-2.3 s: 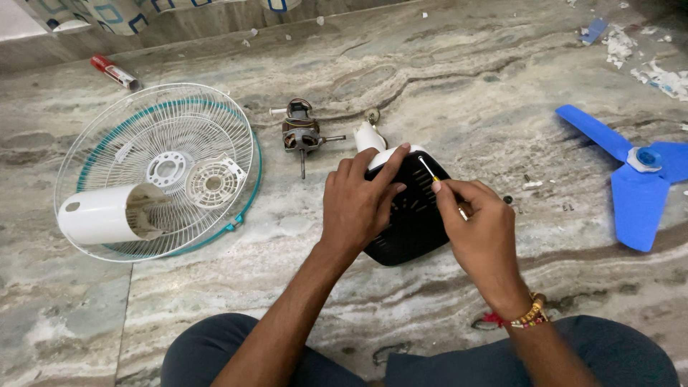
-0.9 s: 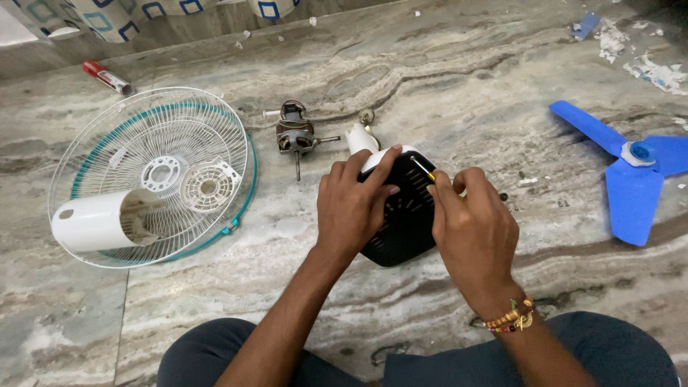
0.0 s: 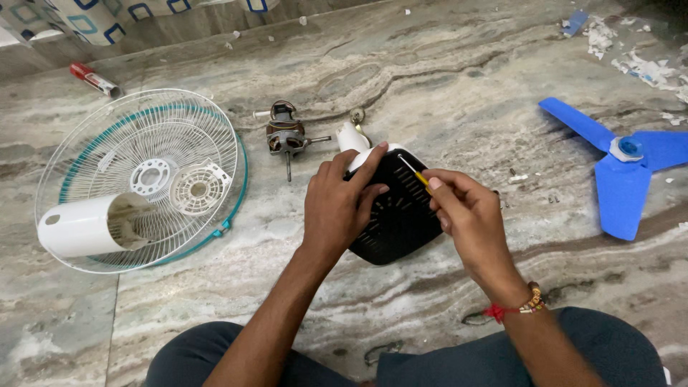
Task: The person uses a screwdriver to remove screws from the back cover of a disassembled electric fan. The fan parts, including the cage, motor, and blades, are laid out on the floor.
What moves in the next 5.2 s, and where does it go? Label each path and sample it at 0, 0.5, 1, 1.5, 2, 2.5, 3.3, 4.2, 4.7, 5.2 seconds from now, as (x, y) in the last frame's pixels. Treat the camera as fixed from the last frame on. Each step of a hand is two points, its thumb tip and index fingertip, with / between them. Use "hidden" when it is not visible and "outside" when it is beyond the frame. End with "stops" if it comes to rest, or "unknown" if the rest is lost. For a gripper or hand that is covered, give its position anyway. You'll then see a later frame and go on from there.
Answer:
right hand: (434, 184)/(422, 178) (428, 188)/(420, 186) (429, 186)/(422, 188) (424, 187)/(421, 189) (419, 188)/(425, 181) (428, 189)/(434, 181) (428, 186)/(423, 186) (424, 186)/(423, 182) (425, 186)/(427, 173) (429, 193)/(426, 172)

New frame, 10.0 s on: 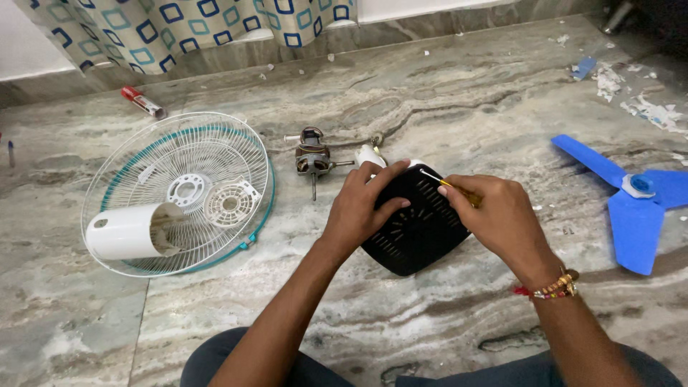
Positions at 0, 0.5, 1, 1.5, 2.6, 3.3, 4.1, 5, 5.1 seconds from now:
right hand: (446, 190)/(448, 179) (448, 205)/(447, 192) (444, 198)/(445, 188) (447, 201)/(446, 191) (448, 199)/(446, 179) (450, 193)/(451, 178) (460, 197)/(448, 176) (449, 193)/(447, 188) (448, 192)/(447, 187)

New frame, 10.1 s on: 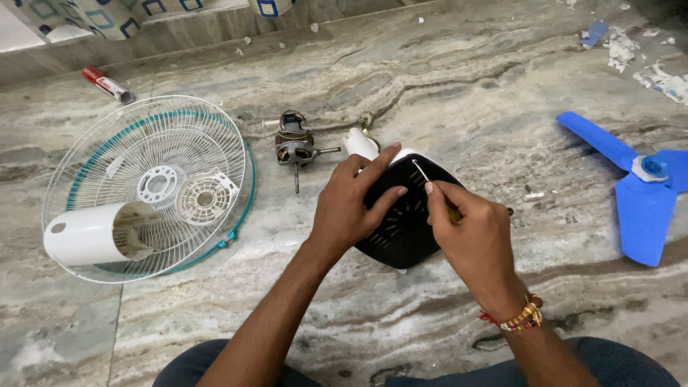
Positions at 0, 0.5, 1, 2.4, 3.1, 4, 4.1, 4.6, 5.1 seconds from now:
right hand: (429, 187)/(428, 188) (436, 193)/(435, 175) (438, 185)/(441, 176) (435, 189)/(437, 174) (442, 187)/(445, 183) (437, 187)/(442, 179) (438, 186)/(443, 178) (435, 187)/(441, 179) (435, 194)/(437, 174)

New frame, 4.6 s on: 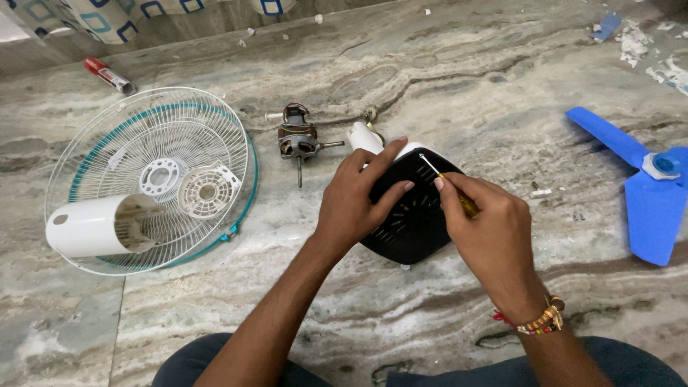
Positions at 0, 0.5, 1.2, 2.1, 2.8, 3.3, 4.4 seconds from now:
right hand: (442, 182)/(447, 174) (441, 189)/(443, 169) (453, 185)/(460, 182) (442, 186)/(451, 183) (448, 187)/(453, 184) (443, 187)/(451, 186) (445, 186)/(450, 178)

